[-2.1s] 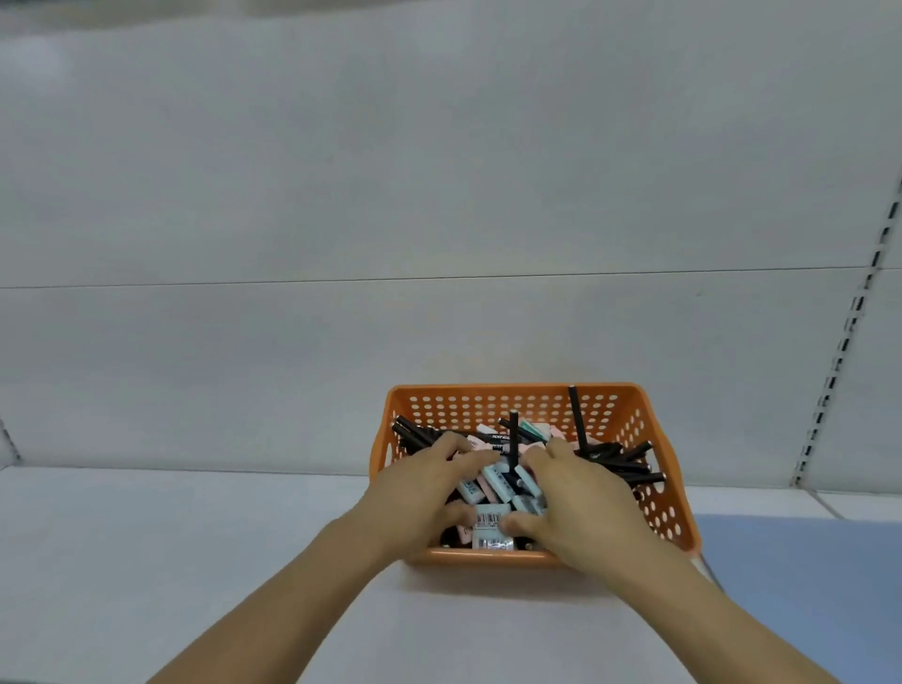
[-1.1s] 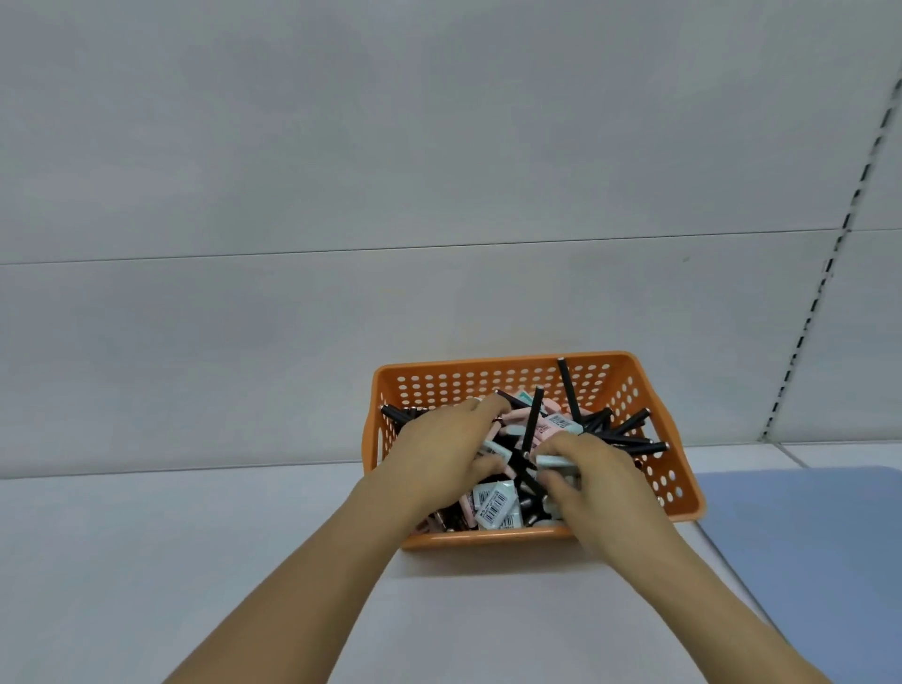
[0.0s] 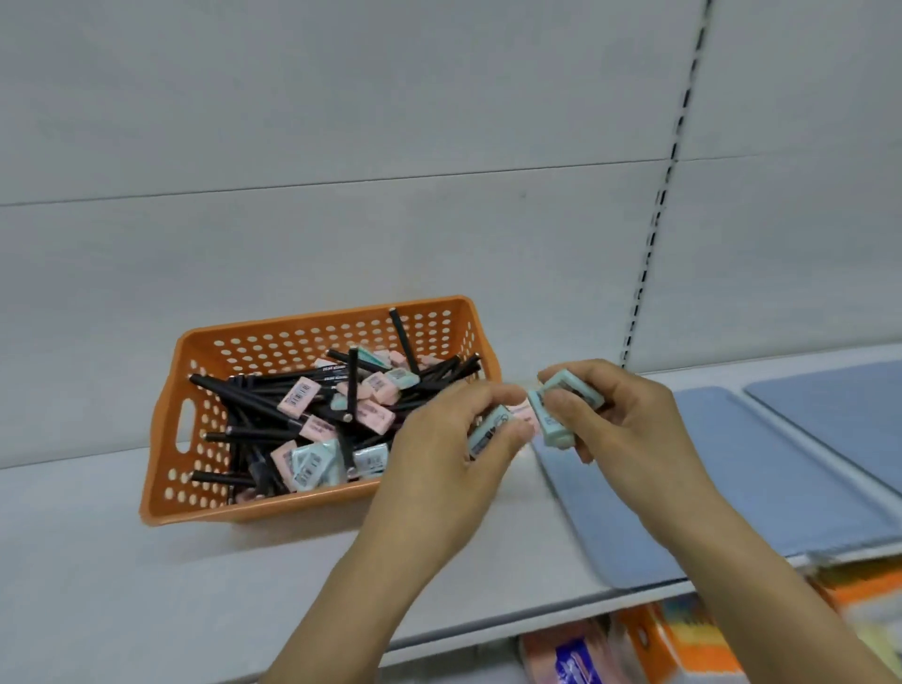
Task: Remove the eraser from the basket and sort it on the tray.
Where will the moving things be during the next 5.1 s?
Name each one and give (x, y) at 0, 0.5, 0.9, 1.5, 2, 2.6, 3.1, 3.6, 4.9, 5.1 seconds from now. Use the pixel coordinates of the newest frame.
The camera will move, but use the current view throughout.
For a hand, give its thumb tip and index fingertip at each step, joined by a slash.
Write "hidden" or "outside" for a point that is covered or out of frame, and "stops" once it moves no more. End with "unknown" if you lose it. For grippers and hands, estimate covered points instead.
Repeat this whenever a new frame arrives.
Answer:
mint green eraser: (488, 429) (687, 449) (683, 432) (720, 399) (711, 396) stops
pink eraser: (523, 420) (707, 457) (698, 444) (723, 413) stops
mint green eraser: (574, 388) (765, 427) (782, 427) (727, 432) (729, 422) stops
mint green eraser: (555, 419) (763, 459) (774, 462) (774, 462) (751, 441) hidden hidden hidden hidden hidden
mint green eraser: (545, 423) (756, 461) (750, 464) (750, 464) (766, 470) hidden hidden hidden hidden hidden
mint green eraser: hidden hidden hidden hidden hidden hidden (323, 453) (331, 454) (602, 376) (697, 425)
mint green eraser: hidden hidden hidden hidden hidden hidden hidden hidden (612, 392) (714, 435)
pink eraser: hidden hidden hidden hidden hidden hidden hidden hidden (671, 404) (759, 462)
pink eraser: hidden hidden hidden hidden hidden hidden hidden hidden (679, 389) (771, 448)
left hand: (528, 418)/(532, 394) (733, 451)/(702, 426) (705, 448)/(692, 431) (696, 409)/(707, 399) (779, 474)/(767, 459) (715, 439)/(709, 428) (351, 449)/(327, 406) (346, 465)/(340, 430) (637, 405)/(620, 376) (741, 450)/(718, 427)
right hand: (551, 396)/(539, 386) (752, 434)/(748, 432) (777, 423)/(769, 431) (760, 421)/(738, 424) (769, 436)/(749, 432) (709, 395)/(693, 394) (387, 407)/(368, 378) (365, 407)/(364, 382) (670, 413)/(664, 404) (766, 465)/(755, 460)

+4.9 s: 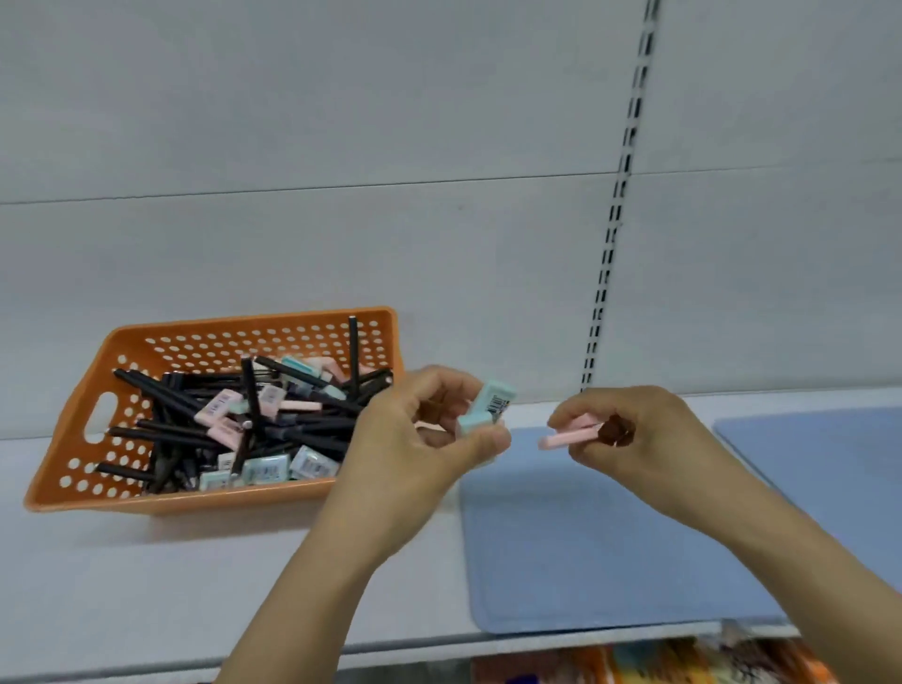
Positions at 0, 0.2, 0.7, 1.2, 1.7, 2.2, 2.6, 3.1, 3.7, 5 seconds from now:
mint green eraser: (492, 402) (611, 463) (664, 513) (668, 512) (681, 545) (658, 529) (671, 535) (686, 521) (689, 517) hidden
mint green eraser: (475, 420) (598, 476) (646, 523) (651, 525) (673, 526) (694, 527) (667, 494) (639, 462) (647, 460) (647, 460)
pink eraser: (569, 437) (684, 510) (735, 553) (729, 561) (723, 569) (727, 566) (712, 571) (752, 554) stops
pink eraser: (584, 422) (703, 497) (757, 541) (755, 543) (754, 546) (742, 514) (737, 514) stops
left hand: (509, 437)/(491, 403) (640, 496)/(618, 468) (696, 529)/(672, 495) (699, 543)/(656, 493) (723, 583)/(727, 525) (714, 564)/(698, 512) (694, 565)/(686, 521) (667, 469)/(637, 441) (723, 529)/(690, 480) (249, 426)/(267, 393)
right hand: (572, 447)/(553, 437) (692, 515)/(674, 508) (746, 538)/(728, 522) (716, 534)/(714, 527) (764, 546)/(755, 546) (735, 556)/(761, 553) (710, 571)/(721, 553) (723, 459)/(761, 480) (721, 465)/(722, 459) (274, 407)/(285, 403)

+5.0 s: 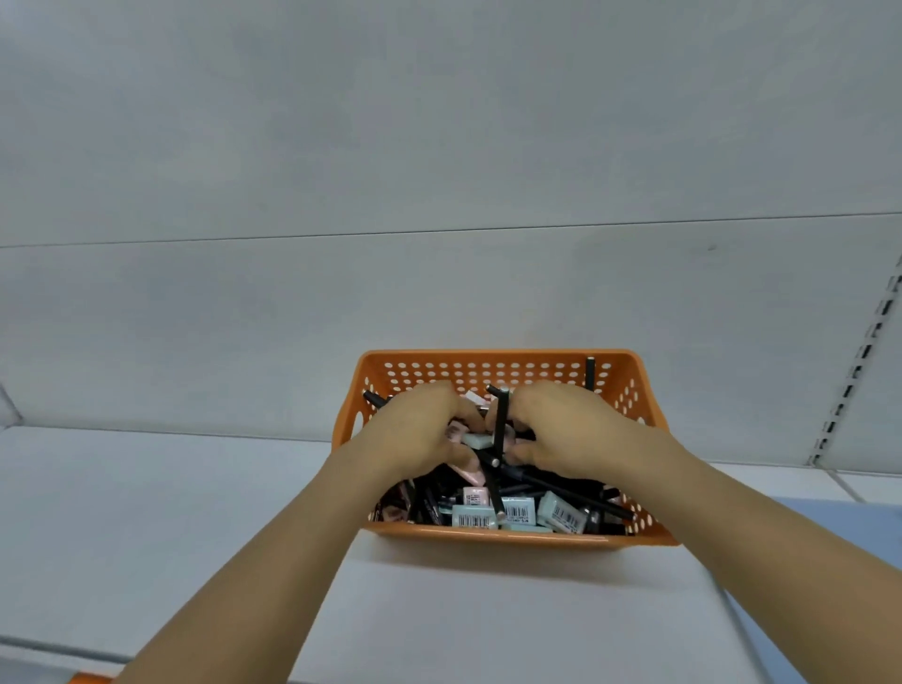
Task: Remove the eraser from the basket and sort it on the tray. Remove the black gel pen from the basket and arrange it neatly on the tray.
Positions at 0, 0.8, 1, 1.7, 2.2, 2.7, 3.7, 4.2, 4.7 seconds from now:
mint green eraser: (478, 441) (477, 419) (467, 398) outside outside outside hidden hidden hidden
pink eraser: hidden hidden (438, 425) outside outside outside hidden hidden hidden
bunch of black gel pens: hidden hidden hidden hidden hidden hidden hidden (454, 400) (426, 439)
left hand: (480, 460)/(489, 427) (462, 408)/(476, 403) (447, 389)/(456, 384) outside outside outside (510, 457)/(520, 449) (426, 350)/(463, 351) (416, 387)/(437, 388)
right hand: (505, 444)/(515, 440) (516, 436)/(526, 446) (516, 413)/(524, 433) outside outside outside (501, 424)/(493, 409) (500, 405)/(513, 394) (559, 420)/(562, 414)

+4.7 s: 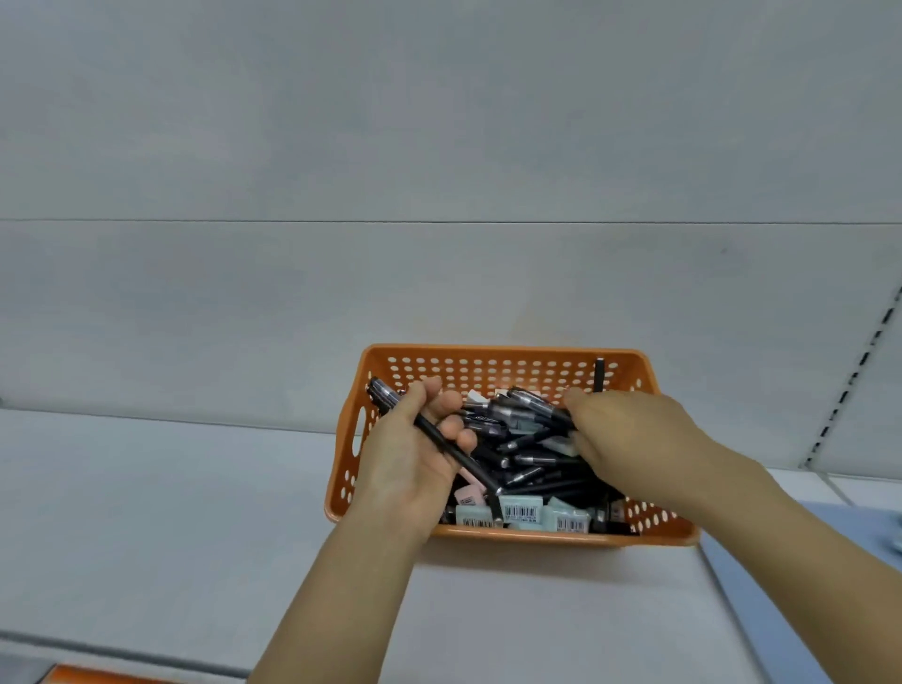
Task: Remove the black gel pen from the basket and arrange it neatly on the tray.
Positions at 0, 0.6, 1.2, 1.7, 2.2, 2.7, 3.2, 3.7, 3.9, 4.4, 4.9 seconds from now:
bunch of black gel pens: (434, 434) (475, 387) (365, 449) (380, 456) (470, 477) (493, 467) (379, 472) (350, 489) (358, 461) (361, 481) (382, 467)
left hand: (425, 381)/(447, 383) (459, 339)/(483, 352) (360, 374)/(371, 406) (380, 382)/(392, 411) (490, 376)/(526, 417) (526, 393)/(549, 394) (396, 402)/(414, 418) (371, 423)/(391, 445) (381, 401)/(398, 419) (381, 417)/(401, 438) (401, 389)/(424, 408)
right hand: (568, 417)/(570, 412) (533, 353)/(511, 397) (457, 437)/(461, 426) (466, 390)/(475, 394) (506, 376)/(483, 383) (476, 318)/(443, 356) (524, 481)/(546, 480) (479, 357)/(493, 369) (458, 415)/(474, 415) (474, 427)/(487, 433) (393, 396)/(410, 440)

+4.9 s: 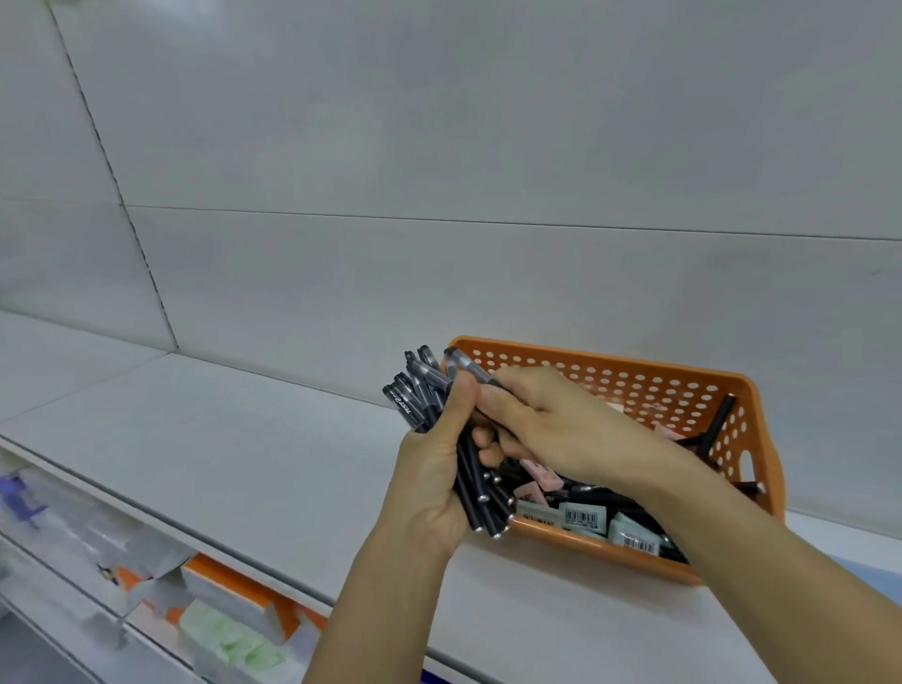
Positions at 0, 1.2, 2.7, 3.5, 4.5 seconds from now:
bunch of black gel pens: (454, 444) (488, 441) outside hidden outside
left hand: (479, 376)/(500, 399) (496, 368)/(530, 378) outside unknown
right hand: (472, 382)/(482, 425) (517, 396)/(507, 377) outside outside outside

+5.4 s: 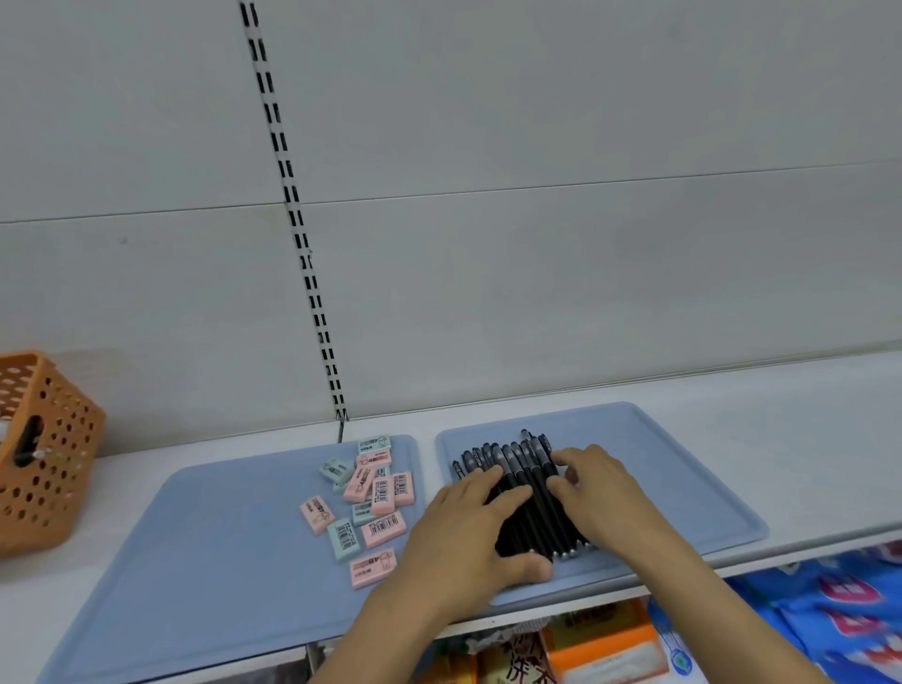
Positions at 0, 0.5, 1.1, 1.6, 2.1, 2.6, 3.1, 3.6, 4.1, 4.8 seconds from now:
bunch of black gel pens: (524, 496) (526, 500) (414, 510) hidden hidden hidden hidden hidden hidden hidden
left hand: (553, 557)/(532, 472) (528, 556)/(527, 479) (232, 498)/(248, 465) outside outside outside outside outside outside outside
right hand: (550, 467)/(548, 446) (516, 451)/(510, 430) (302, 430)/(282, 421) outside outside outside outside outside outside outside

